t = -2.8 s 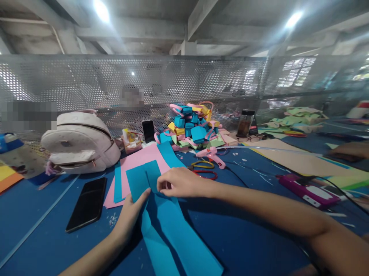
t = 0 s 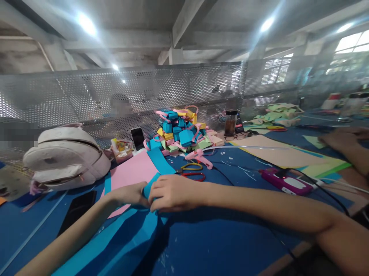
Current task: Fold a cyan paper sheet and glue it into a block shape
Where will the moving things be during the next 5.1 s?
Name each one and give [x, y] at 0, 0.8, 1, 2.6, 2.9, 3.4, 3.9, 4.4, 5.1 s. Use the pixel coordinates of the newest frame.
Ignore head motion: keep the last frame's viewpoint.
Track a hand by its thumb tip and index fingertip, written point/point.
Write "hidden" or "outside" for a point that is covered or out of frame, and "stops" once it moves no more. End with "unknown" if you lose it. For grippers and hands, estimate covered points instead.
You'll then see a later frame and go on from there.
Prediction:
cyan paper sheet: [127, 234] [129, 226] [129, 224] [151, 207] [162, 191] [159, 191] [155, 188] [156, 189] [160, 189]
right hand: [156, 210]/[151, 208] [167, 228]/[164, 223] [167, 228]/[168, 227] [169, 233]/[176, 229] [166, 230]/[165, 225] [169, 215]/[171, 217] [168, 211]/[168, 214] [169, 217]/[167, 216] [176, 214]/[172, 213]

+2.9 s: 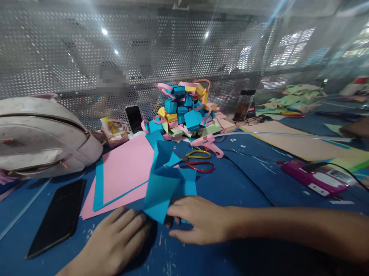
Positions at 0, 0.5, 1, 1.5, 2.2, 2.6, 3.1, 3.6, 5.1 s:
cyan paper sheet: [165, 186] [161, 185] [156, 181] [157, 182] [161, 181] [159, 183] [159, 185] [155, 183] [148, 184]
left hand: [142, 230]/[151, 228] [156, 257]/[171, 242] [176, 268]/[175, 227] [177, 271]/[176, 228] [177, 265]/[176, 228] [176, 263]/[177, 228] [168, 251]/[173, 225] [169, 241]/[169, 212] [150, 243]/[167, 231]
right hand: [172, 237]/[169, 230] [175, 216]/[176, 217] [173, 211]/[172, 213] [173, 216]/[171, 214] [182, 212]/[177, 211] [180, 202]/[180, 202] [174, 179]/[170, 184] [171, 190]/[169, 186] [171, 215]/[158, 204]

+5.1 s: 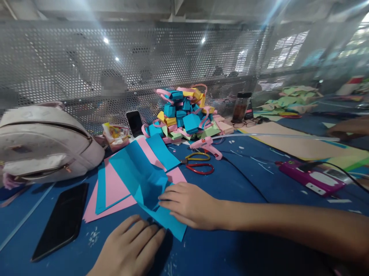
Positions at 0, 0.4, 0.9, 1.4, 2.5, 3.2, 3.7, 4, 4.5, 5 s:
cyan paper sheet: [149, 186] [147, 184] [144, 175] [137, 187] [138, 206] [149, 203] [155, 198] [146, 202] [152, 199] [155, 189]
left hand: [151, 242]/[167, 231] [149, 243]/[165, 231] [138, 228]/[160, 219] [146, 217]/[108, 176] [130, 218]/[134, 197] [138, 225]/[143, 194] [140, 232]/[150, 203] [147, 242]/[133, 192] [146, 227]/[143, 195] [138, 213]/[143, 187]
right hand: [171, 216]/[159, 206] [168, 243]/[155, 211] [174, 198]/[157, 198] [175, 204]/[161, 217] [178, 228]/[155, 235] [180, 219]/[152, 228] [177, 217]/[152, 226] [176, 210]/[154, 213] [175, 231]/[155, 219] [165, 220]/[155, 210]

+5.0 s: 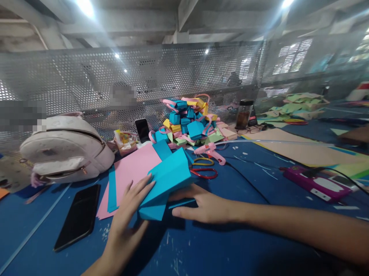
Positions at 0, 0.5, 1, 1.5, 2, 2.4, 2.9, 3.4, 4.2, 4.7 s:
cyan paper sheet: [164, 187] [165, 193] [167, 197] [167, 208] [168, 210] [170, 212] [170, 212] [173, 222] [175, 217] [170, 213]
left hand: [149, 208]/[154, 184] [152, 209]/[149, 184] [159, 218]/[153, 188] [155, 218]/[152, 190] [156, 220]/[154, 191] [157, 220]/[160, 192] [153, 221]/[155, 194] [154, 221]/[164, 194] [161, 229]/[163, 193] [147, 208]/[156, 217]
right hand: [172, 213]/[163, 205] [176, 207]/[161, 203] [168, 217]/[161, 216] [167, 226]/[159, 232] [168, 223]/[166, 233] [168, 219]/[178, 231] [168, 225]/[168, 236] [169, 215]/[190, 222] [170, 208]/[178, 222] [170, 208]/[177, 222]

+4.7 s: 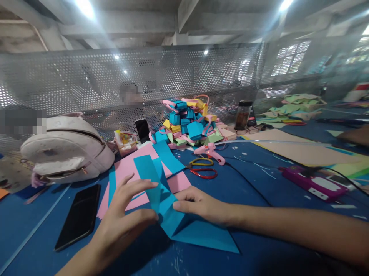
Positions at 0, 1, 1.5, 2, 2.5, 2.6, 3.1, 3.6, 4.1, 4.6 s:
cyan paper sheet: [171, 212] [155, 210] [163, 203] [167, 208] [166, 210] [166, 209] [167, 215] [167, 219] [170, 224] [170, 224]
left hand: [148, 207]/[157, 215] [151, 217]/[160, 197] [155, 220]/[156, 187] [161, 216]/[160, 184] [156, 216]/[158, 187] [155, 215]/[156, 186] [153, 216]/[155, 189] [152, 215]/[153, 189] [158, 223]/[156, 192] [156, 226]/[156, 194]
right hand: [171, 206]/[177, 221] [156, 226]/[162, 227] [157, 209]/[164, 216] [158, 204]/[167, 215] [160, 211]/[176, 216] [159, 208]/[171, 217] [159, 214]/[163, 220] [157, 221]/[157, 221] [155, 221]/[160, 224] [156, 225]/[156, 226]

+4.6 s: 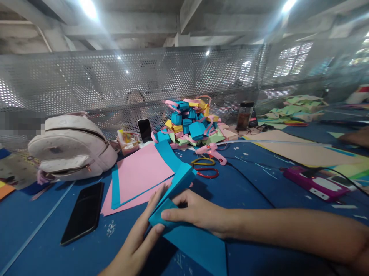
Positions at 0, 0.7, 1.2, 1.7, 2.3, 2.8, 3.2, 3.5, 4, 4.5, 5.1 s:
cyan paper sheet: [174, 219] [176, 217] [175, 208] [174, 212] [176, 210] [175, 202] [174, 210] [173, 212] [161, 197] [164, 195] [157, 192]
left hand: [160, 222]/[160, 191] [155, 218]/[168, 187] [152, 224]/[172, 188] [162, 222]/[165, 187] [154, 215]/[169, 190] [153, 211]/[158, 186] [170, 237]/[167, 191] [173, 241]/[168, 189] [160, 214]/[148, 182] [159, 214]/[163, 192] [148, 201]/[151, 177]
right hand: [161, 219]/[161, 221] [160, 208]/[169, 221] [156, 226]/[159, 230] [161, 202]/[179, 218] [162, 204]/[188, 205] [164, 191]/[180, 206] [161, 203]/[184, 207] [160, 205]/[182, 209] [160, 224]/[153, 208] [176, 218]/[169, 208] [163, 177]/[163, 181]

